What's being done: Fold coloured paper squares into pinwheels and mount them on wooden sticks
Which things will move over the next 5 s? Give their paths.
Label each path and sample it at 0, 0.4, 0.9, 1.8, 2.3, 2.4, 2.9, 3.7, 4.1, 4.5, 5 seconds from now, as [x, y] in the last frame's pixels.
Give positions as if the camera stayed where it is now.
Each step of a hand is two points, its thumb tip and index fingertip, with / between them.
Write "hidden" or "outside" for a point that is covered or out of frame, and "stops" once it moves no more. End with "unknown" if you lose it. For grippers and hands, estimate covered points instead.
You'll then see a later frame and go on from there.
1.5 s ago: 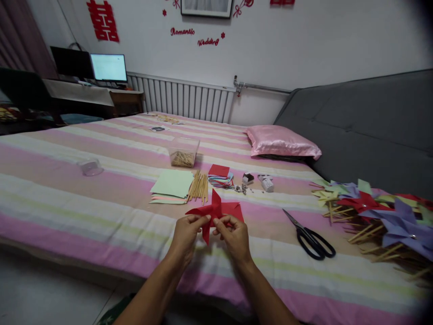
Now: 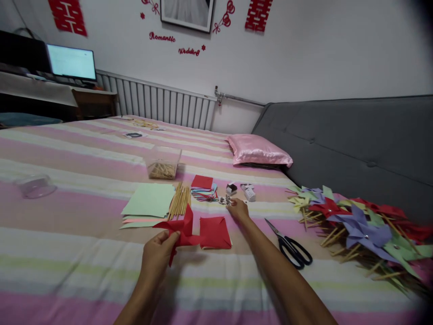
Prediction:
red paper pinwheel: [181, 231] [181, 230] [185, 230] [187, 234] [189, 231] [186, 235] [194, 236] [197, 238] [198, 239] [198, 239] [202, 240]
small metal pin: hidden hidden [227, 201] hidden hidden hidden [219, 242] [197, 245] [198, 246] hidden hidden
left hand: [182, 231]/[176, 240] [182, 230]/[176, 240] [184, 232]/[180, 239] [187, 234]/[181, 240] [188, 234]/[184, 239] [188, 234]/[183, 241] [192, 238]/[188, 246] [199, 246]/[187, 258] [200, 245]/[192, 255] [199, 247]/[197, 250] [198, 247]/[200, 243]
right hand: [229, 201]/[230, 201] [225, 199]/[226, 200] [230, 202]/[228, 199] [240, 228]/[239, 230] unknown

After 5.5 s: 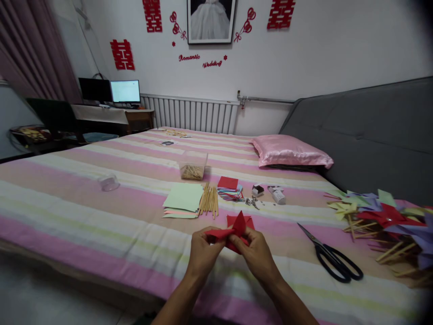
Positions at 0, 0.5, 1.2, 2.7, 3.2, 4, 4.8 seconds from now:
red paper pinwheel: [231, 233] [235, 230] [264, 222] [277, 223] [274, 240] [263, 273] [257, 264]
wooden stick: hidden hidden hidden hidden [231, 223] [244, 253] [247, 252]
left hand: [230, 235]/[230, 233] [234, 237]/[233, 240] [208, 198]/[207, 199] unknown
right hand: [230, 233]/[225, 227] [231, 233]/[227, 229] [263, 219]/[258, 218] [276, 220]/[268, 218] [274, 238]/[266, 233] [267, 265]/[269, 266] [263, 261]/[267, 263]

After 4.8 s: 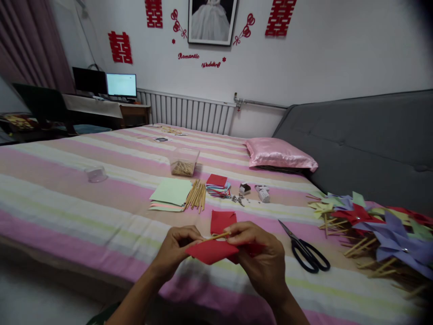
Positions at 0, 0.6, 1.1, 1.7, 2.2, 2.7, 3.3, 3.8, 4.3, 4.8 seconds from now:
red paper pinwheel: [224, 248] [225, 242] [221, 250] [221, 253] [222, 229] [220, 207] [220, 210] [222, 207] [232, 216] [233, 215]
small metal pin: hidden hidden hidden hidden hidden [220, 206] [220, 209] [222, 207] [232, 216] hidden
wooden stick: [216, 237] [215, 234] [211, 239] [211, 242] [201, 236] [201, 229] [204, 225] [203, 228] [211, 235] [211, 233]
left hand: [205, 243]/[205, 247] [205, 245]/[203, 249] [197, 241]/[198, 242] [197, 243]/[199, 243] [200, 237]/[199, 244] [202, 230]/[202, 233] [201, 231]/[202, 234] [202, 231]/[201, 234] [211, 237]/[210, 241] [213, 236]/[213, 239]
right hand: [228, 245]/[229, 245] [228, 242]/[229, 233] [227, 243]/[225, 239] [228, 243]/[227, 243] [224, 235]/[227, 221] [238, 220]/[239, 220] [247, 211]/[254, 202] [238, 219]/[242, 207] [235, 217]/[233, 210] [235, 216]/[234, 208]

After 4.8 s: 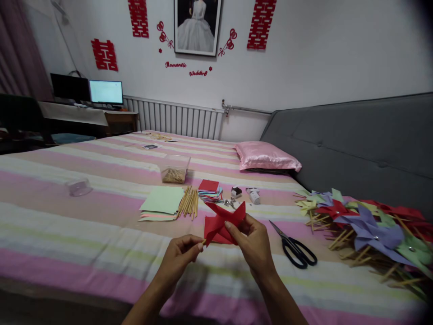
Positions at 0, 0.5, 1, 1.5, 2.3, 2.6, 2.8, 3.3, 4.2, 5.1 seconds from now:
red paper pinwheel: [225, 221] [221, 227] [222, 230] [224, 227] [229, 232] [223, 244] [220, 248] [219, 251] [219, 251] [221, 259]
wooden stick: [205, 241] [203, 243] [204, 244] [206, 234] [208, 224] [210, 232] [210, 237] [212, 242] [211, 241] [212, 247]
left hand: [206, 244]/[206, 246] [203, 247]/[203, 251] [203, 247]/[203, 252] [199, 240]/[201, 241] [196, 238]/[198, 241] [197, 243]/[199, 247] [197, 244]/[200, 251] [198, 251]/[199, 256] [197, 248]/[199, 255] [199, 250]/[201, 258]
right hand: [227, 222]/[226, 214] [222, 228]/[221, 222] [223, 231]/[222, 226] [227, 226]/[227, 223] [228, 232]/[228, 231] [224, 240]/[224, 240] [224, 244]/[222, 242] [220, 248]/[222, 246] [218, 249]/[221, 250] [220, 254]/[222, 254]

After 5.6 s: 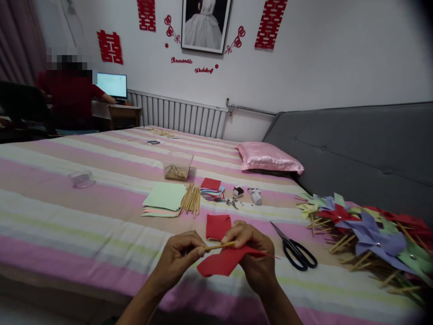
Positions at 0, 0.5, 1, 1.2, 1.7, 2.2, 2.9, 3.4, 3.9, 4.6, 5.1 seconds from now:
red paper pinwheel: [231, 256] [231, 252] [228, 230] [217, 210] [218, 209] [221, 214] [188, 205] [184, 210] stops
small metal pin: hidden hidden hidden [217, 209] [218, 208] [221, 214] [188, 205] [184, 210] stops
wooden stick: [220, 246] [220, 246] [203, 245] [204, 229] [206, 230] [207, 233] [183, 231] [179, 238] stops
left hand: [206, 249]/[208, 256] [205, 249]/[206, 257] [207, 247]/[208, 253] [203, 238]/[206, 241] [205, 237]/[206, 241] [205, 239]/[208, 244] [186, 231]/[188, 234] [180, 239]/[182, 239] stops
right hand: [229, 250]/[234, 250] [229, 246]/[230, 243] [229, 231]/[227, 225] [232, 221]/[231, 211] [225, 226]/[225, 230] [248, 213]/[252, 206] [230, 225]/[235, 218] [205, 248]/[208, 245] [190, 262]/[190, 257] stops

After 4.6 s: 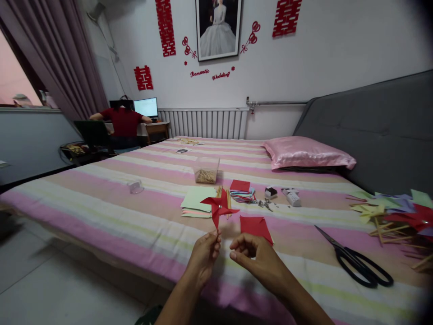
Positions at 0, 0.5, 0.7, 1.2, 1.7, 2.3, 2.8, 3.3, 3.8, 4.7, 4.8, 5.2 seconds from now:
red paper pinwheel: [220, 207] [220, 206] [220, 206] [221, 206] [221, 205] [222, 205] [239, 212] [242, 209] [252, 217] [258, 219] stops
small metal pin: [220, 206] [220, 206] [220, 206] [221, 206] [221, 205] [222, 205] [239, 211] [242, 209] [252, 217] hidden hidden hidden
wooden stick: [218, 232] [218, 231] [219, 231] [219, 231] [219, 230] [220, 230] [231, 236] [234, 229] [241, 236] [248, 237] stops
left hand: [220, 232]/[221, 232] [220, 232]/[222, 233] [221, 232]/[222, 233] [221, 232]/[223, 233] [221, 231]/[223, 233] [222, 231]/[223, 234] [233, 237]/[234, 242] [236, 238]/[236, 241] [242, 241]/[242, 246] [247, 246]/[248, 252] stops
right hand: [231, 254]/[230, 251] [231, 254]/[230, 252] [231, 255]/[230, 252] [231, 255]/[230, 252] [230, 256]/[230, 253] [231, 256]/[230, 253] [258, 227]/[255, 213] [253, 228]/[249, 224] [257, 218]/[256, 217] [257, 219]/[255, 220] stops

